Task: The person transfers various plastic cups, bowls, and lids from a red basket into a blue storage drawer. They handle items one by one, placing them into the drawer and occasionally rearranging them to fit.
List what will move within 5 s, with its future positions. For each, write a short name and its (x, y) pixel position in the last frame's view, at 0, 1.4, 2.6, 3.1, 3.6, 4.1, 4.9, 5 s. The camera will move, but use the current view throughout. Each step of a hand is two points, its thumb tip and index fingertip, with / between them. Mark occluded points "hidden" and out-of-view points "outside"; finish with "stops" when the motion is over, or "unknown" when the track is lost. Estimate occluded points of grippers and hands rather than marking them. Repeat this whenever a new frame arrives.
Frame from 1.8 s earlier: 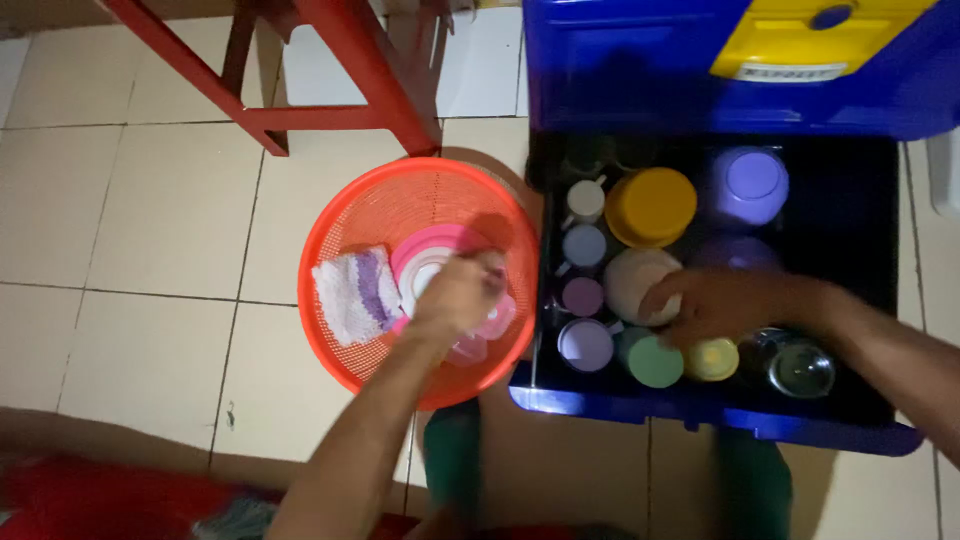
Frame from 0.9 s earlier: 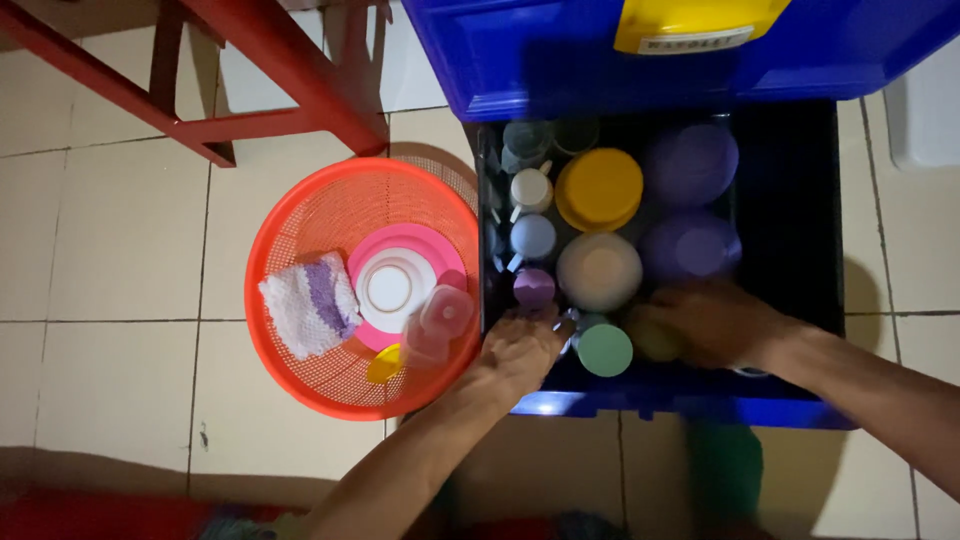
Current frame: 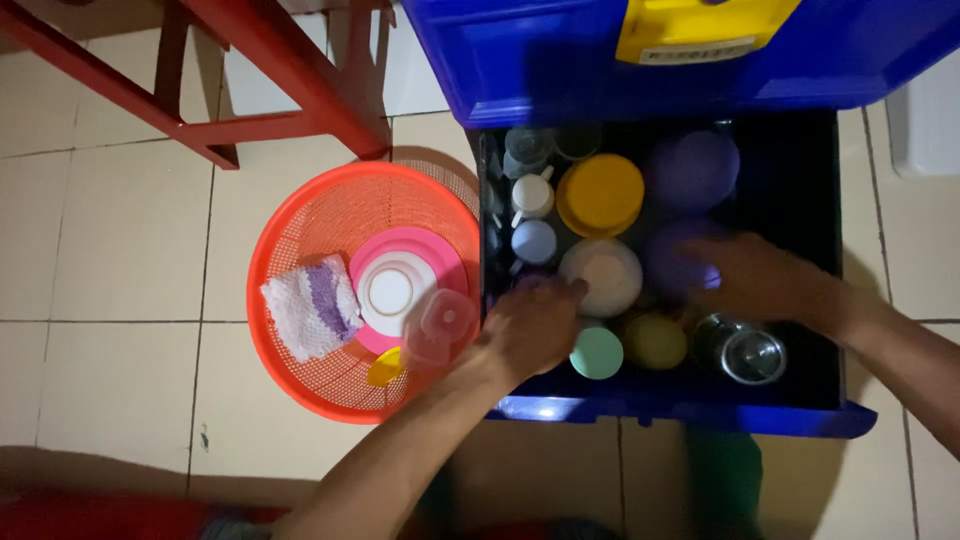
lavender mug: hidden (529, 346) (529, 346) (529, 346) (543, 346) (552, 349) stops
green cup: (595, 351) (616, 351) (629, 354) (598, 359) (593, 347) (596, 345) (616, 355) (616, 355)
left hand: (568, 320)/(576, 296) (621, 382)/(607, 341) (647, 371)/(619, 320) (554, 315)/(550, 317) (552, 341)/(565, 333) (535, 374)/(566, 315) (556, 317)/(547, 309) (562, 314)/(551, 297)
right hand: (687, 293)/(674, 264) (657, 347)/(623, 330) (661, 358)/(635, 316) (630, 377)/(575, 359) (611, 374)/(588, 364) (609, 361)/(585, 341) (638, 344)/(586, 311) (639, 340)/(594, 309)

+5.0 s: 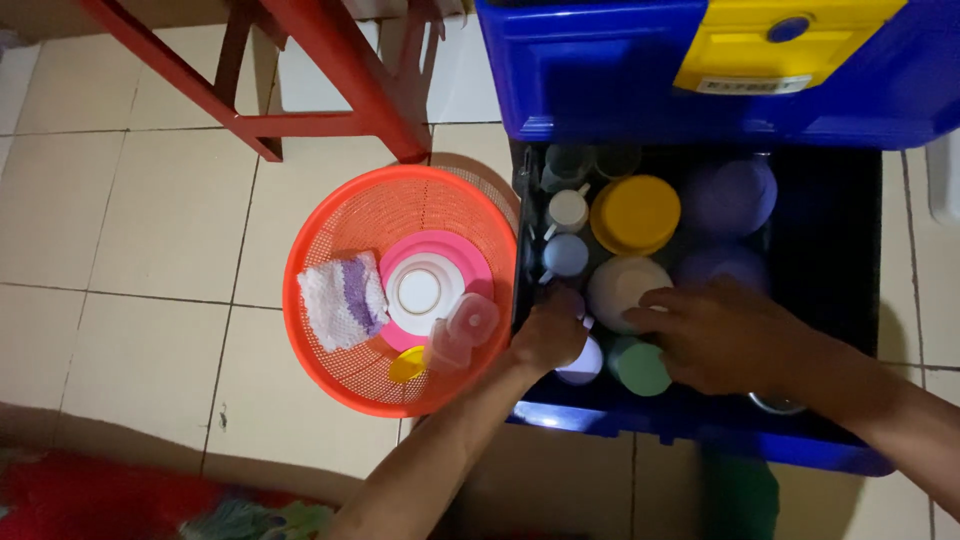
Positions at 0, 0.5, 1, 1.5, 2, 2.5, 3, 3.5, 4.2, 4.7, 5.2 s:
left hand: (586, 322)/(576, 304) (575, 304)/(572, 302) (574, 291)/(567, 288) (583, 289)/(578, 290) (572, 232)/(558, 227) (567, 247)/(560, 248) (582, 238)/(564, 245) (588, 236)/(572, 228) (585, 225)/(584, 210) (602, 264)/(592, 236) (484, 186)/(556, 189)
right hand: (669, 352)/(625, 318) (652, 337)/(627, 301) (633, 293)/(617, 271) (648, 294)/(632, 265) (661, 285)/(648, 264) (674, 271)/(649, 253) (676, 261)/(656, 240) (592, 194)/(595, 179) (621, 189)/(634, 201) (624, 197)/(628, 185) (665, 183)/(677, 176)

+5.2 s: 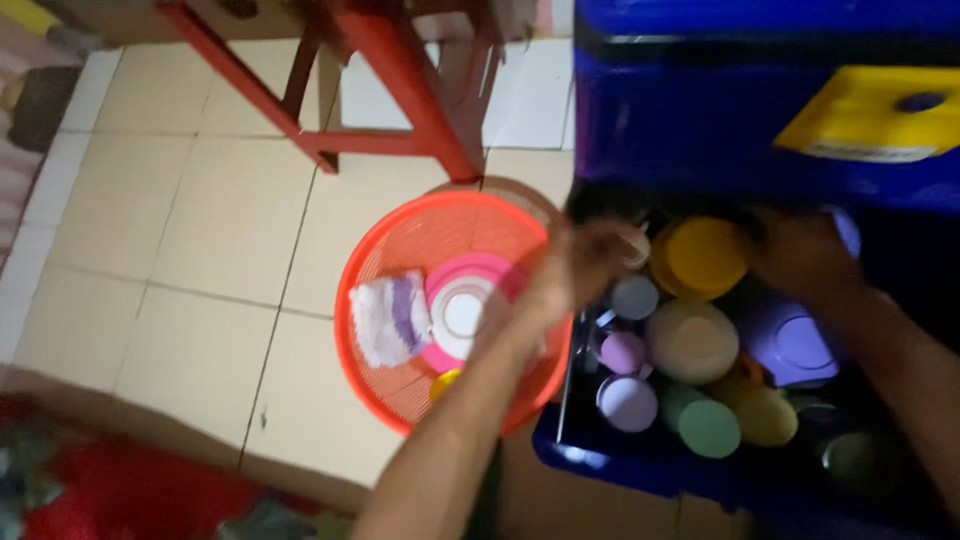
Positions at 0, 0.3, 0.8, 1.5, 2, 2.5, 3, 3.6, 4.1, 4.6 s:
clear square lidded container: (522, 350) (522, 350) (525, 349) (716, 271) hidden hidden hidden hidden hidden hidden
left hand: (556, 223)/(629, 233) (473, 293)/(475, 302) (534, 359)/(513, 326) (694, 316)/(683, 256) (647, 342)/(643, 305) (650, 335)/(648, 306) (652, 337)/(651, 304) (655, 335)/(652, 306) (589, 257)/(581, 239) (591, 259)/(590, 245)
right hand: (737, 233)/(749, 226) (712, 256)/(701, 234) (685, 298)/(671, 267) (711, 315)/(734, 246) (782, 256)/(793, 229) (777, 231)/(785, 245) (770, 237)/(765, 241) (768, 244)/(764, 238) (787, 264)/(794, 245) (792, 253)/(803, 245)

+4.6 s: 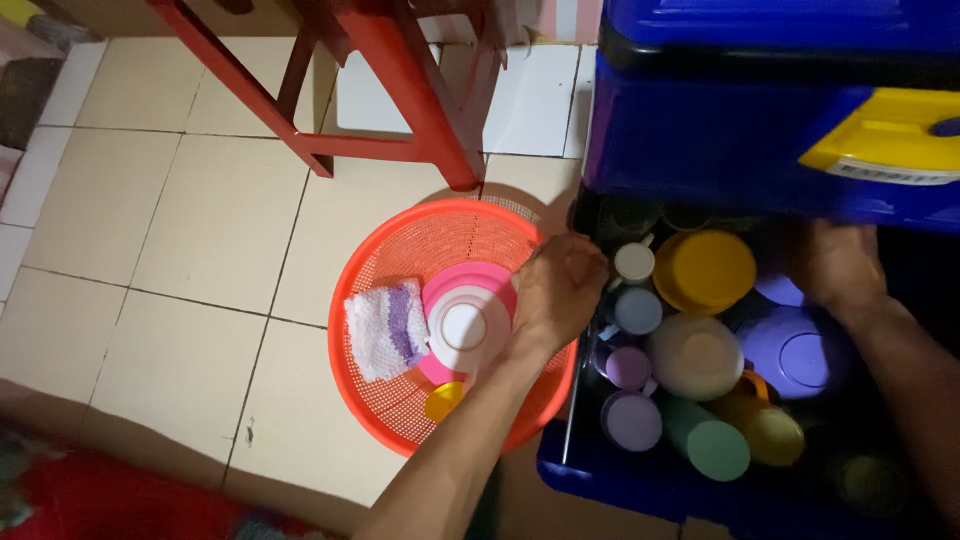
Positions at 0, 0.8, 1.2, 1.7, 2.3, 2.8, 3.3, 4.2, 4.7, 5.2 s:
translucent plastic container: (492, 387) (492, 387) (492, 387) (492, 387) (490, 381) (488, 319) (735, 320) (753, 306) (764, 304) (791, 291)
left hand: (598, 263)/(597, 249) (607, 273)/(604, 257) (609, 270)/(608, 262) (521, 246)/(518, 233) (482, 380)/(488, 362) (495, 333)/(484, 283) (739, 346)/(735, 241) (690, 326)/(683, 283) (685, 325)/(676, 283) (660, 321)/(662, 291)
right hand: (795, 258)/(806, 251) (792, 261)/(799, 258) (784, 248)/(796, 253) (749, 264)/(744, 241) (754, 277)/(742, 239) (687, 292)/(673, 273) (747, 370)/(733, 252) (739, 316)/(752, 278) (750, 314)/(774, 295) (768, 304)/(762, 292)

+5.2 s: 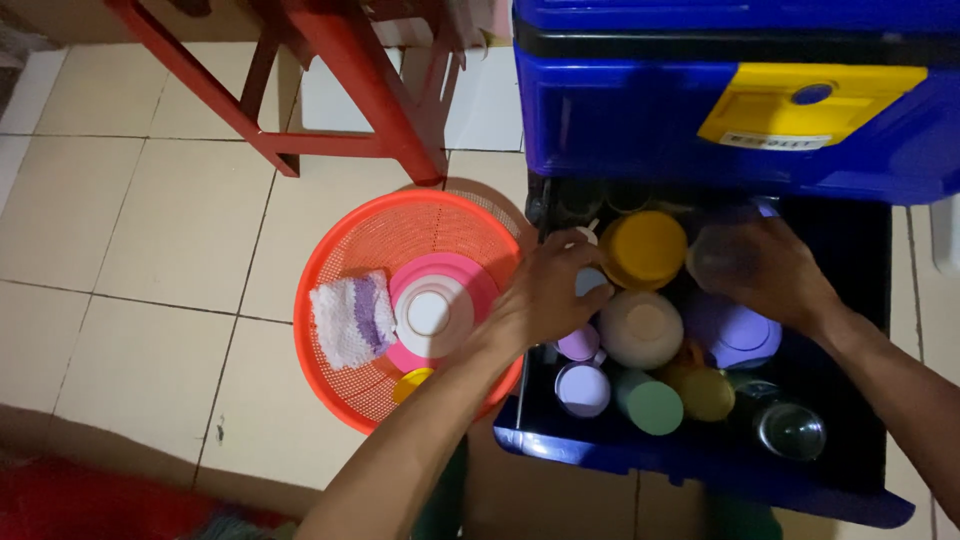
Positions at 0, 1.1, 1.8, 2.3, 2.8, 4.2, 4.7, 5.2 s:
translucent plastic container: (723, 258) (712, 249) (763, 227) (645, 189) (587, 204) (584, 189) stops
left hand: (605, 289)/(606, 263) (606, 296)/(608, 270) (605, 300)/(605, 270) (606, 307)/(597, 288) (610, 315)/(599, 291) (554, 246)/(551, 233) stops
right hand: (707, 273)/(702, 262) (708, 292)/(709, 214) (751, 258)/(796, 205) (632, 202)/(680, 167) (596, 213)/(618, 206) (655, 216)/(656, 233) (636, 238)/(625, 223) (674, 220)/(674, 206)

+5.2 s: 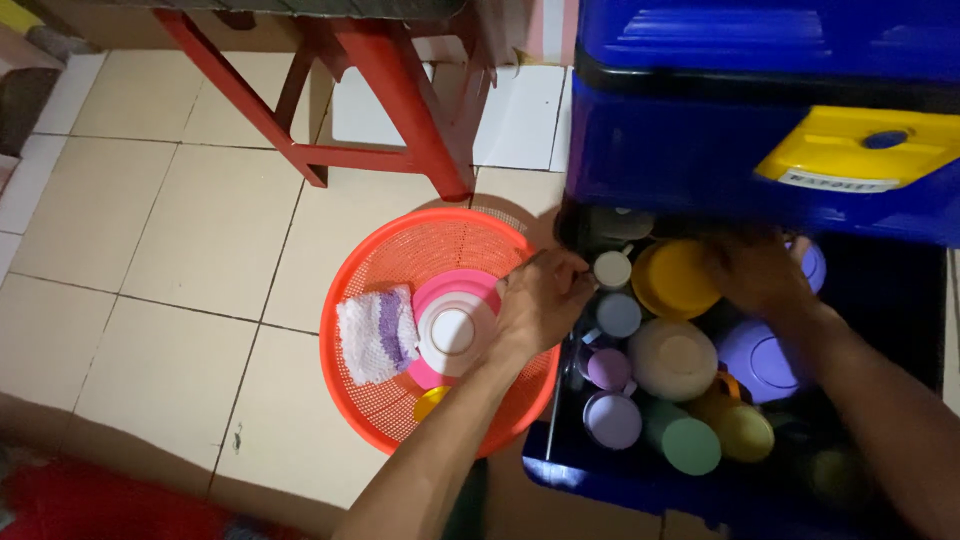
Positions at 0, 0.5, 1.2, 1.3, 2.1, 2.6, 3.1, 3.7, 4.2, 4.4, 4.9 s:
left hand: (588, 282)/(587, 270) (594, 284)/(592, 272) (598, 283)/(596, 270) (601, 281)/(594, 270) (605, 290)/(598, 277) (607, 287)/(599, 275) (610, 327)/(619, 293) (632, 276)/(637, 229) (624, 266)/(638, 213) (624, 274)/(633, 220) (620, 273)/(637, 218)
right hand: (707, 255)/(705, 240) (698, 270)/(699, 240) (667, 288)/(680, 250) (651, 273)/(671, 251) (635, 267)/(672, 235) (648, 281)/(672, 257) (621, 288)/(663, 245) (637, 265)/(681, 231) (639, 283)/(657, 244) (638, 297)/(646, 250) (653, 285)/(674, 266)

